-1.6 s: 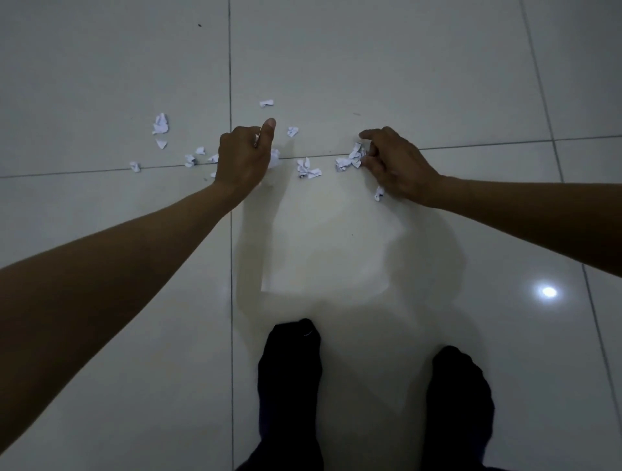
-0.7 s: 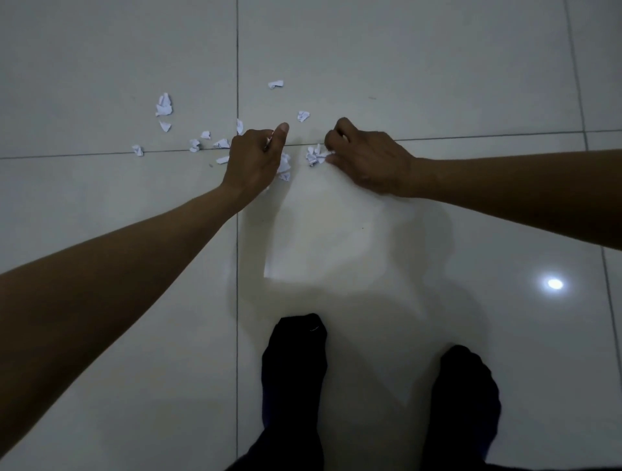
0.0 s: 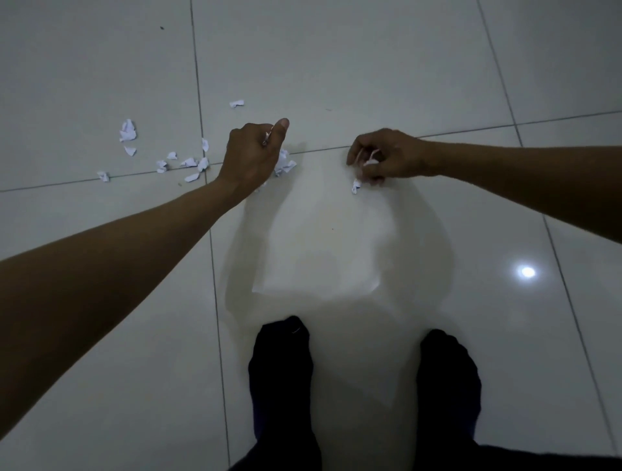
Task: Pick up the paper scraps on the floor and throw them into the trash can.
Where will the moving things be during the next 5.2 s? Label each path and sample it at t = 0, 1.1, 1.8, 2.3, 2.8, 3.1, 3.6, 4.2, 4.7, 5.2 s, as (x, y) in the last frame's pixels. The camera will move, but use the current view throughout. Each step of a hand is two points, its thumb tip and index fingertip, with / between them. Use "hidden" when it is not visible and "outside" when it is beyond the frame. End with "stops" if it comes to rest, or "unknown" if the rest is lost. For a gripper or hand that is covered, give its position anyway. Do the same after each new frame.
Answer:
bunch of white paper scraps: (281, 161) (290, 157) (267, 155) hidden hidden hidden hidden hidden hidden hidden
small clump of white paper scraps: (371, 159) (352, 128) (352, 150) hidden hidden hidden hidden hidden hidden hidden
left hand: (281, 119)/(261, 153) (295, 115)/(279, 153) (254, 108)/(247, 159) unknown
right hand: (363, 174)/(355, 168) (348, 137)/(343, 138) (334, 150)/(328, 151) unknown

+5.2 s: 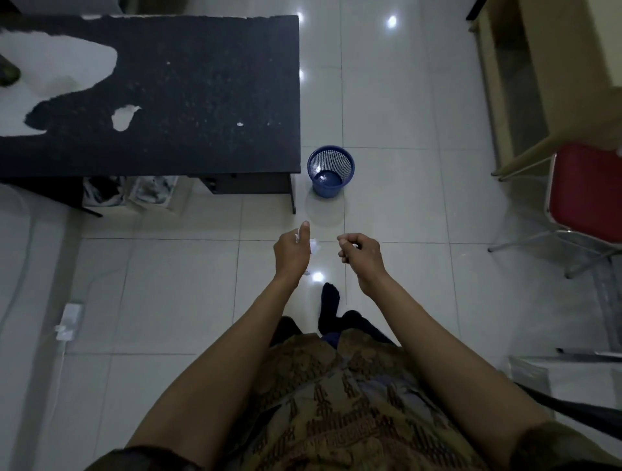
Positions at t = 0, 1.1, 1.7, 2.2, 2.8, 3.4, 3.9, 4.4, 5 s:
bunch of white paper scraps: (313, 247) (349, 155) (350, 152) (332, 182) (326, 187) (326, 178) stops
left hand: (305, 223)/(308, 246) (358, 85)/(363, 107) (354, 78)/(361, 95) (323, 134)/(330, 143) (320, 149)/(327, 152) (321, 147)/(327, 151) (336, 145)/(338, 144) (354, 127)/(357, 127) (368, 172)/(370, 172)
right hand: (344, 242)/(339, 241) (384, 110)/(380, 114) (385, 77)/(383, 80) (347, 130)/(347, 130) (339, 150)/(334, 146) (346, 146)/(342, 146) (356, 139)/(352, 140) (371, 109)/(370, 115) (372, 138)/(371, 140)

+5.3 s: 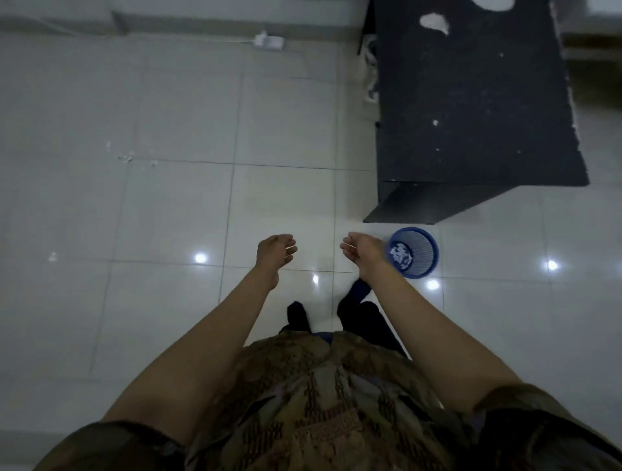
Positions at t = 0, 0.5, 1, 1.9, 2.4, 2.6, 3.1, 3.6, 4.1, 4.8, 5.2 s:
left hand: (291, 238)/(294, 239) (182, 233)/(187, 232) (111, 179)/(114, 178) outside outside outside outside outside (76, 160)/(79, 161) (111, 164)/(98, 151) (112, 166)/(107, 146)
right hand: (350, 237)/(347, 237) (249, 213)/(247, 214) (167, 148)/(163, 149) (45, 83)/(42, 84) outside outside outside (22, 110)/(23, 112) (105, 164)/(113, 163) (130, 167)/(139, 158) (125, 164)/(124, 156)

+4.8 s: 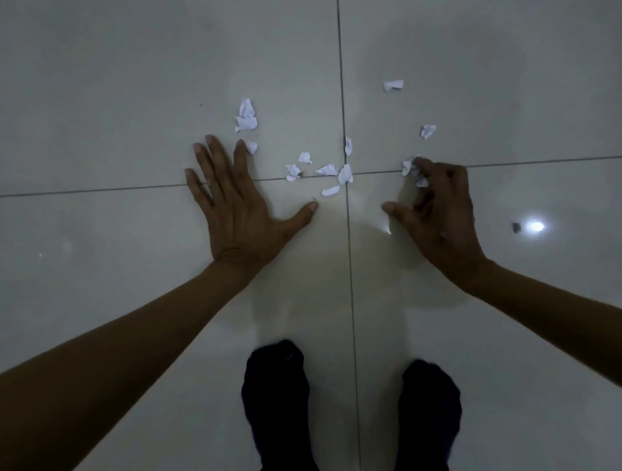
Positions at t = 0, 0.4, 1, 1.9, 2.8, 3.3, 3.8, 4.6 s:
pile of torn white paper scraps: (316, 169) (314, 166) (323, 162) (337, 147) (329, 145) (350, 145) hidden hidden
small white paper strip: (393, 85) (393, 85) (393, 85) (393, 85) (419, 98) hidden hidden hidden
left hand: (312, 202)/(237, 147) (312, 207)/(271, 118) (304, 231)/(271, 135) (373, 184)/(336, 96) (348, 198)/(319, 97) (367, 150)/(362, 143) (391, 121)/(342, 151) (264, 72)/(247, 134)
right hand: (389, 206)/(417, 163) (353, 188)/(346, 155) (376, 234)/(368, 222) (399, 164)/(394, 139) (420, 110)/(400, 98) (432, 116)/(415, 119) (425, 132)/(413, 133) (401, 170)/(395, 167)

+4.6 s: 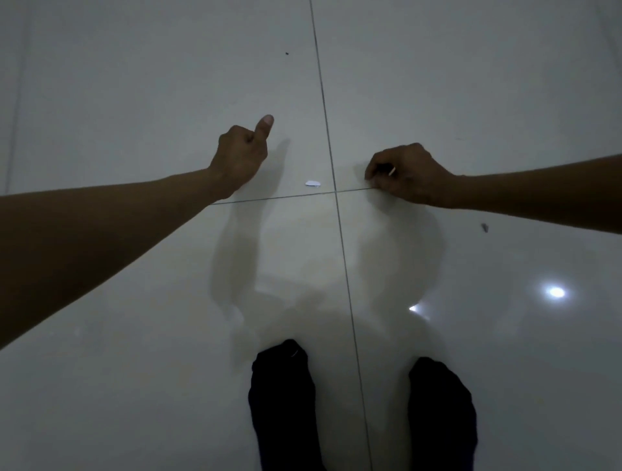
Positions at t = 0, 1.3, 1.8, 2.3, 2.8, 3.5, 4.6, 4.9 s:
left hand: (270, 114)/(257, 160) (271, 130)/(251, 177) (332, 126)/(301, 170) (409, 139)/(363, 176) (385, 142)/(339, 178) (346, 138)/(316, 181) (323, 99)/(313, 132) (333, 133)/(312, 160)
right hand: (376, 181)/(371, 180) (322, 178)/(320, 176) (435, 181)/(434, 178) (502, 243)/(503, 228) (487, 223)/(482, 224) (415, 179)/(406, 181) (343, 105)/(339, 107) (381, 149)/(374, 150)

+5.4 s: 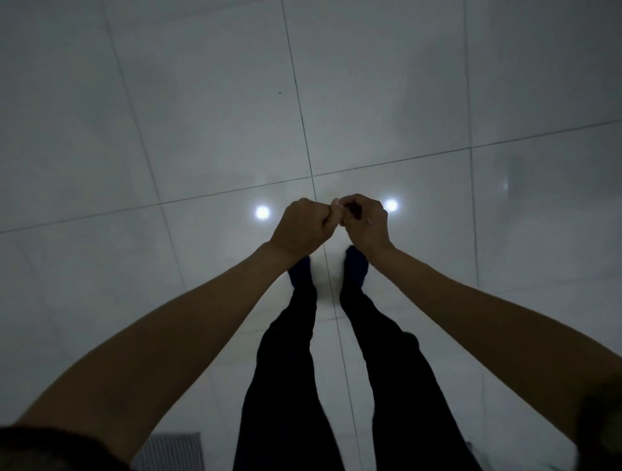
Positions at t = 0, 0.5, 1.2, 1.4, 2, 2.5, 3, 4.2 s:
left hand: (335, 202)/(319, 229) (396, 316)/(349, 408) unknown
right hand: (340, 207)/(338, 210) (454, 315)/(443, 313) outside outside outside outside outside outside

